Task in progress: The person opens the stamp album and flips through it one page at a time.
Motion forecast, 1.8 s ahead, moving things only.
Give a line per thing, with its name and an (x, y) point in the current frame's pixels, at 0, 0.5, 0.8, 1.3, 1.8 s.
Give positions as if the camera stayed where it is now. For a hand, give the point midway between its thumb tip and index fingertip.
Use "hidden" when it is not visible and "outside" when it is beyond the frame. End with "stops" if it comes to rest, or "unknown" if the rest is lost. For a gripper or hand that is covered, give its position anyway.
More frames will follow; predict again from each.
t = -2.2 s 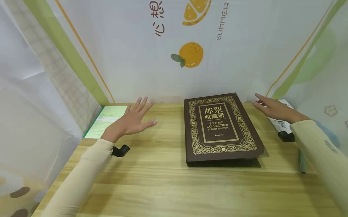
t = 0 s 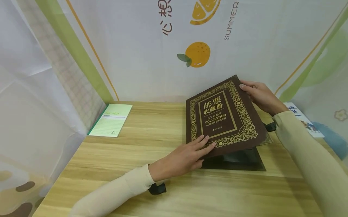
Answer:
brown stamp album cover: (222, 116) (216, 112) (214, 113) (201, 113) (177, 105)
left hand: (210, 154) (209, 148) (221, 108) (215, 87) (183, 85)
right hand: (241, 82) (231, 72) (224, 68) (209, 64) (215, 90)

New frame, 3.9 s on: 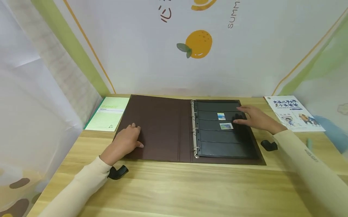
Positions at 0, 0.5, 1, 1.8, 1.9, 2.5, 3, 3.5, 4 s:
black album page with two blue-toned stamps: (223, 128) (223, 128) (223, 128) (223, 128) (223, 128) (224, 125) (225, 119) (216, 112) (201, 108)
left hand: (141, 140) (202, 146) (184, 144) unknown
right hand: (236, 116) (239, 114) (238, 115) (237, 108) (238, 107) (244, 102) (241, 85) (223, 69) (206, 66)

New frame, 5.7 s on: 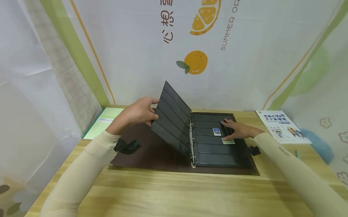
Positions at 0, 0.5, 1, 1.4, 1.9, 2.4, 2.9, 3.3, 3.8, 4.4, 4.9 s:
black album page with two blue-toned stamps: (173, 122) (168, 127) (166, 131) (166, 132) (167, 132) (167, 134) (167, 138) stops
left hand: (158, 109) (147, 118) (143, 131) (143, 136) (148, 130) (153, 135) (150, 137) (155, 140) (179, 153) unknown

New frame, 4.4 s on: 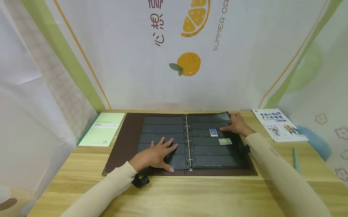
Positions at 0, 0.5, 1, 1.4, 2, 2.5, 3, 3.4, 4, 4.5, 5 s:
black album page with blue and green stamps: (217, 140) (217, 140) (219, 136) (218, 133) (218, 129) (215, 126) (202, 120) (191, 119) (182, 119) (175, 120) (164, 126)
right hand: (225, 122) (228, 115) (232, 110) (230, 104) (228, 95) (221, 87) (203, 81) (191, 80) (182, 81) (214, 116) (221, 130)

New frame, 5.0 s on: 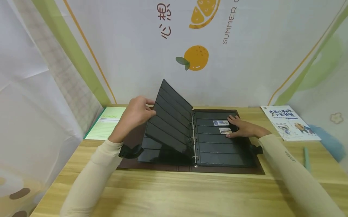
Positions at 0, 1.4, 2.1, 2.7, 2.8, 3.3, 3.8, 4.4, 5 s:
black album page with blue and green stamps: (170, 122) (169, 136) (167, 139) stops
black album page with two wide stamps: (224, 137) (224, 137) (224, 137) (223, 139) (224, 138) (224, 137) (224, 128) (218, 121) (205, 116)
left hand: (154, 108) (144, 138) (178, 149) unknown
right hand: (227, 127) (228, 128) (234, 125) (233, 121) (233, 118) (237, 110) (238, 96) (225, 81) (210, 76)

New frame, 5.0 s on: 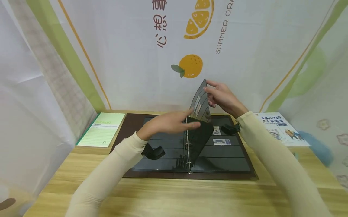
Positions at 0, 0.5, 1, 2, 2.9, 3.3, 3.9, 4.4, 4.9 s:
black album page with two wide stamps: (200, 122) (192, 122) (185, 118) (166, 129) (161, 141) stops
black album page with upright and wide stamps: (221, 146) (221, 146) (221, 146) (221, 146) (221, 146) (221, 146) (221, 146) (221, 146) (208, 139)
left hand: (197, 116) (198, 104) (185, 107) (148, 115) (140, 137) (139, 143) (172, 148) (172, 151) (171, 152)
right hand: (205, 83) (194, 82) (202, 95) (217, 134) (217, 133) (217, 134) (227, 126) (226, 127) (228, 121)

